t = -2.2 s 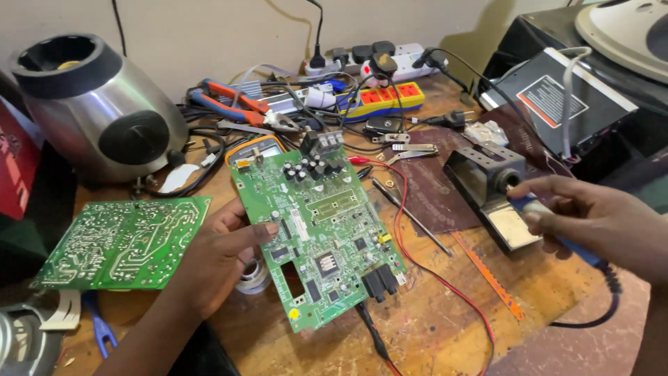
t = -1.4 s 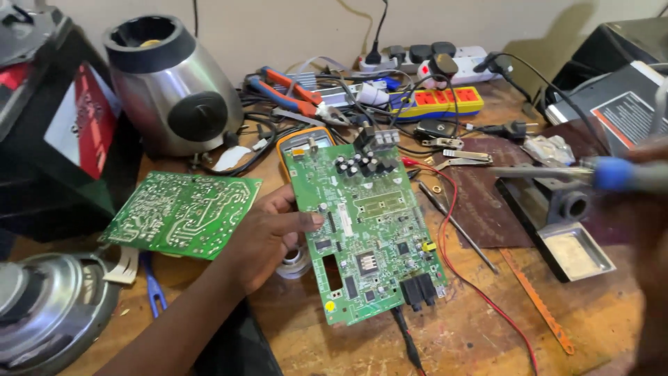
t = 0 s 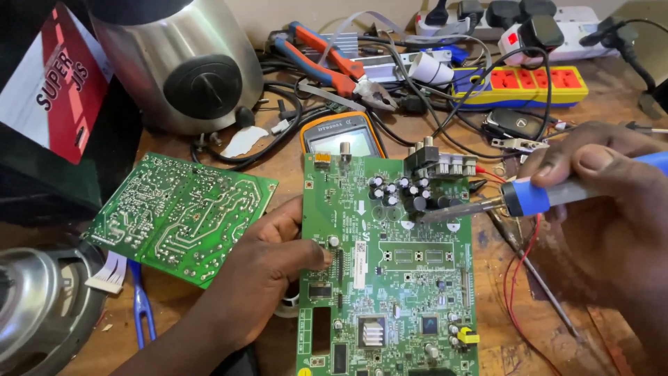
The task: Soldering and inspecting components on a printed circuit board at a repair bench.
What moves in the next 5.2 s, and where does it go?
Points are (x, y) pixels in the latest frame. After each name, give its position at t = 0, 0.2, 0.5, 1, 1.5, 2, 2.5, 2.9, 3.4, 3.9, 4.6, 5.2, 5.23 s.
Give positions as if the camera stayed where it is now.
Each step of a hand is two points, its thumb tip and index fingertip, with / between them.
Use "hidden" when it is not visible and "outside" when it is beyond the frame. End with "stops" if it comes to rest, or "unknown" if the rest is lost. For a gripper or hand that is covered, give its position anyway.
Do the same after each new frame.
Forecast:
large green circuit board with capacitors: (388, 267) (388, 270) (387, 269) (388, 273) (385, 281) (453, 293) (508, 338) (413, 278) (400, 262) stops
blue and grey soldering iron: (543, 195) (540, 199) (535, 200) (540, 206) (664, 87) outside (511, 179) (567, 151) (576, 185) (519, 207) (511, 268) stops
left hand: (326, 249)/(347, 198) (325, 251)/(347, 200) (328, 251)/(349, 197) (326, 256)/(354, 208) (331, 252)/(350, 209) (355, 243)/(361, 196) (423, 331)/(435, 255) (374, 281)/(405, 228) (355, 293)/(362, 209) (356, 289)/(372, 229) (359, 289)/(369, 220) stops
right hand: (583, 160)/(550, 182) (578, 163)/(545, 185) (576, 162)/(544, 183) (574, 173)/(543, 187) (667, 96)/(632, 84) (615, 239)/(590, 135) (518, 186)/(492, 162) (503, 177)/(504, 166) (632, 164)/(578, 176) (564, 200)/(508, 192) (528, 287)/(483, 267) (528, 283)/(479, 275) (527, 284)/(478, 275)

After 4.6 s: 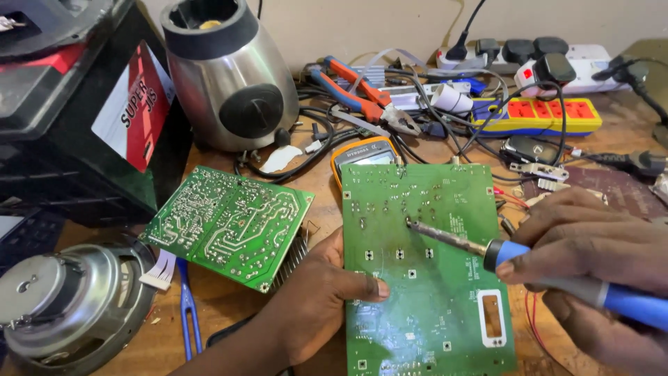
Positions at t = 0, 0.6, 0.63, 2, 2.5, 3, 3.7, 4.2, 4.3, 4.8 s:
blue and grey soldering iron: (526, 264) (529, 268) (528, 266) (526, 258) (529, 259) (529, 260) (534, 250) (532, 260) stops
right hand: (542, 289)/(501, 271) (543, 287)/(499, 279) (541, 288)/(498, 279) (545, 289)/(504, 269) (547, 291)/(507, 271) (548, 293)/(508, 270) (556, 280)/(515, 271) (542, 288)/(508, 288) (542, 293)/(505, 294) (540, 292)/(504, 299)

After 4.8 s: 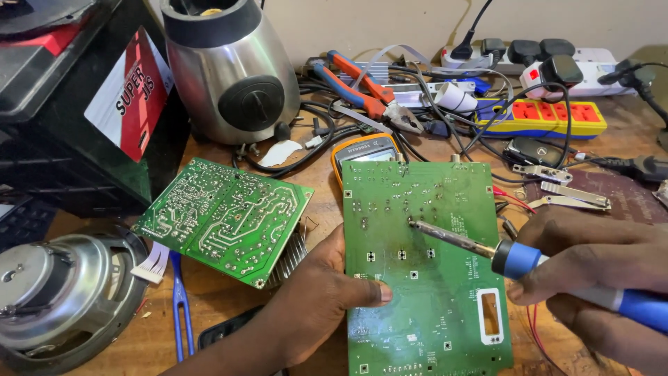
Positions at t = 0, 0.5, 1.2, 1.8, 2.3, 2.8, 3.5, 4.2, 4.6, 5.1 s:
blue and grey soldering iron: (538, 267) (540, 263) (548, 251) (537, 263) (531, 286) stops
right hand: (547, 297)/(510, 303) (556, 289)/(510, 284) (568, 269)/(523, 266) (554, 287)/(510, 287) (530, 308)/(492, 312) (528, 306)/(489, 312) (529, 312)/(489, 313) stops

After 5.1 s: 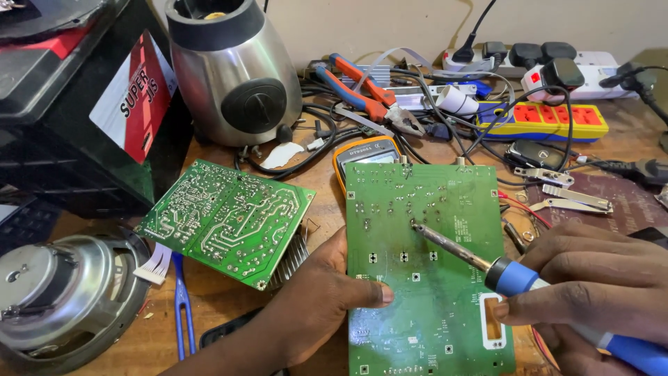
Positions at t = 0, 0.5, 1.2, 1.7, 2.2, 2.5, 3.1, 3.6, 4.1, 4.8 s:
blue and grey soldering iron: (532, 289) (531, 299) (532, 296) (532, 296) (542, 281) (578, 260) (575, 243) stops
right hand: (536, 315)/(492, 315) (525, 317)/(520, 303) (524, 311)/(525, 304) (520, 308)/(525, 305) (545, 308)/(539, 290) (581, 288)/(572, 263) (597, 257)/(596, 235) (590, 255)/(594, 232) (594, 261)/(595, 235) (585, 262)/(592, 241)

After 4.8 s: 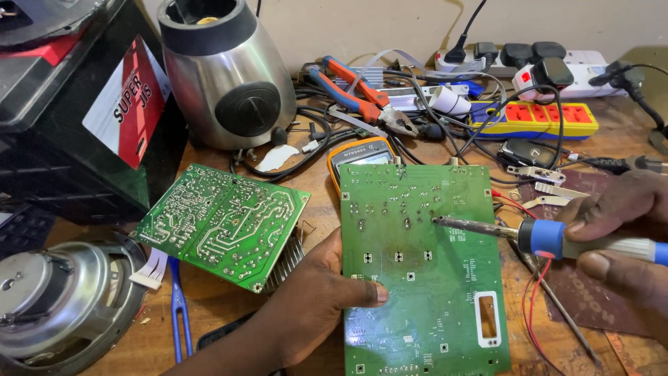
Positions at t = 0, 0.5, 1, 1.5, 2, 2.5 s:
blue and grey soldering iron: (564, 241) (560, 260) (581, 225) (558, 218) stops
right hand: (576, 257)/(582, 236) (571, 282)/(566, 262) (601, 241)/(598, 215) (582, 227)/(576, 208) stops

